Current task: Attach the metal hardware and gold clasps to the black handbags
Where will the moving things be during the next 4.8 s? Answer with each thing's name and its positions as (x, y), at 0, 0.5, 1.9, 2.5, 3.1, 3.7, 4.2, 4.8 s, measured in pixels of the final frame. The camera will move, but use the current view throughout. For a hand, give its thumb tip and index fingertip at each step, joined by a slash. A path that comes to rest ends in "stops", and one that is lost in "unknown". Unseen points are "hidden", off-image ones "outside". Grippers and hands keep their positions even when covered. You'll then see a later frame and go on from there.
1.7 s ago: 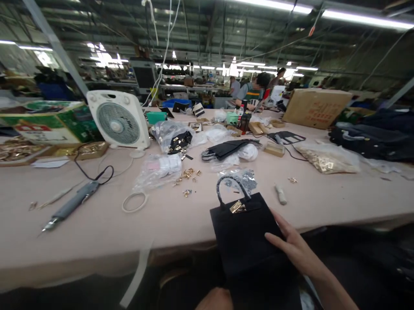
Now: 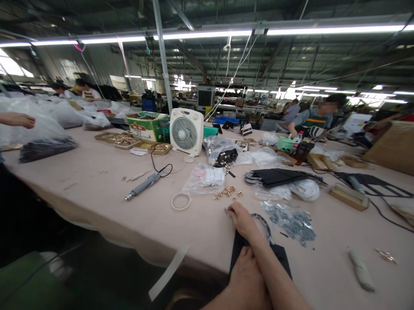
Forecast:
black handbag: (260, 267) (268, 267) (273, 268) (273, 268) (273, 268) (266, 266) (262, 267) (260, 265)
small gold clasp: (227, 211) (283, 242) (276, 246) (277, 246) (283, 251) (292, 247) (272, 250) (267, 239)
left hand: (282, 289)/(277, 263) (274, 259)/(276, 262) (281, 249)/(281, 245) (282, 251)/(283, 248) (285, 254)/(290, 250) (278, 262)/(277, 240) (267, 235)/(270, 235) (257, 242)/(264, 239)
right hand: (230, 212)/(228, 213) (287, 242)/(287, 241) (286, 250)/(284, 251) (289, 253)/(284, 250) (295, 250)/(286, 245) (293, 251)/(292, 242) (274, 255)/(272, 250) (267, 241)/(268, 238)

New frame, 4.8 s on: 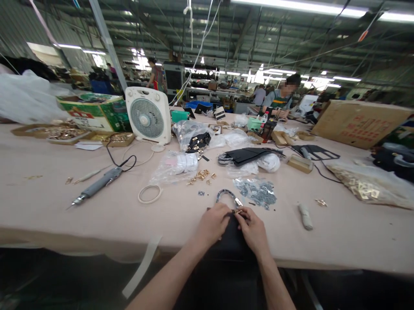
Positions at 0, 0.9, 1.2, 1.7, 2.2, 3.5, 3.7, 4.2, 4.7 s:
black handbag: (230, 236) (243, 230) (250, 228) stops
small gold clasp: (237, 212) (251, 214) (265, 208) (260, 211) (258, 207) (254, 207) (253, 207) hidden hidden
left hand: (227, 217)/(233, 213) (245, 217)/(244, 210) (251, 215)/(251, 211) (247, 212)/(248, 210) (246, 213)/(246, 209) (248, 211)/(246, 209) (248, 211)/(247, 211) (250, 210)/(248, 208) (252, 211)/(249, 210)
right hand: (236, 214)/(237, 211) (255, 220)/(253, 212) (267, 213)/(266, 207) (262, 214)/(261, 210) (260, 214)/(257, 207) (256, 212)/(250, 209) (255, 211)/(250, 210) (255, 212)/(250, 210) (254, 213)/(252, 213)

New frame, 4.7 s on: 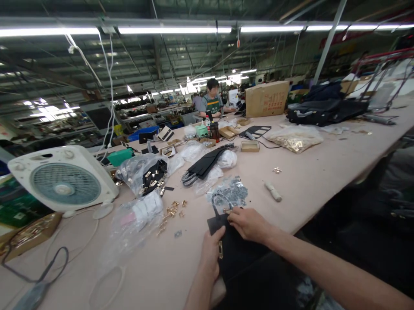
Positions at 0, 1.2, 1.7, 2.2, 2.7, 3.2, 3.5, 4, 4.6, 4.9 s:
right hand: (234, 225)/(232, 226) (237, 227)/(229, 222) (234, 226)/(229, 225) (239, 226)/(228, 222) (240, 228)/(229, 222) (240, 227)/(229, 222) (241, 228)/(229, 222) stops

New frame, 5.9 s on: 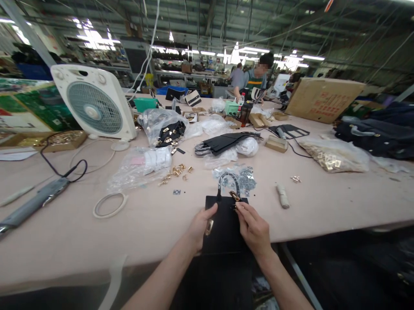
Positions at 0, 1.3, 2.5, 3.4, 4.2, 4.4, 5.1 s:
left hand: (219, 205)/(226, 207) (224, 206)/(226, 207) (224, 203)/(227, 207) (224, 204)/(226, 208) (226, 208)/(225, 211) (227, 211)/(223, 216) (227, 213)/(224, 212)
right hand: (240, 213)/(235, 204) (235, 211)/(228, 204) (235, 213)/(227, 206) (233, 213)/(227, 206) (236, 216)/(227, 208) stops

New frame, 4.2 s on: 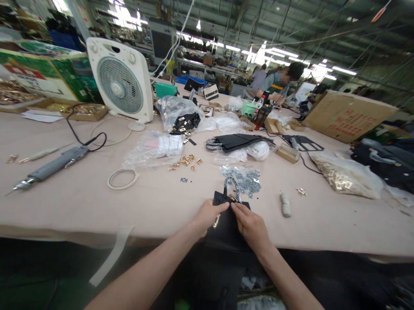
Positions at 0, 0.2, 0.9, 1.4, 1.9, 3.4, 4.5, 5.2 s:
right hand: (239, 213)/(230, 204) (238, 212)/(231, 206) (239, 213)/(229, 205) (238, 211)/(234, 207) (244, 212)/(242, 208) (244, 215)/(241, 208) (241, 213)/(236, 205) (238, 211)/(232, 204)

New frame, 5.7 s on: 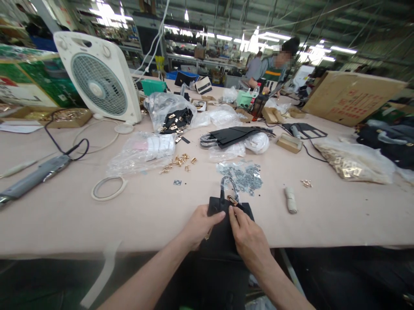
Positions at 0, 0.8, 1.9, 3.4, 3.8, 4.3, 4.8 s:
black handbag: (229, 230) (211, 225) (210, 227) (223, 225) stops
small gold clasp: (228, 210) (218, 212) (218, 201) (214, 208) (215, 205) (214, 205) (213, 207)
left hand: (228, 214)/(230, 210) (209, 223)/(206, 201) (199, 213)/(204, 200) (203, 200)/(203, 192) stops
right hand: (240, 224)/(227, 207) (223, 195)/(222, 185) (215, 202)/(216, 193) (216, 214)/(215, 208) (215, 209)/(218, 203) (213, 210)/(216, 201) (210, 211)/(214, 203)

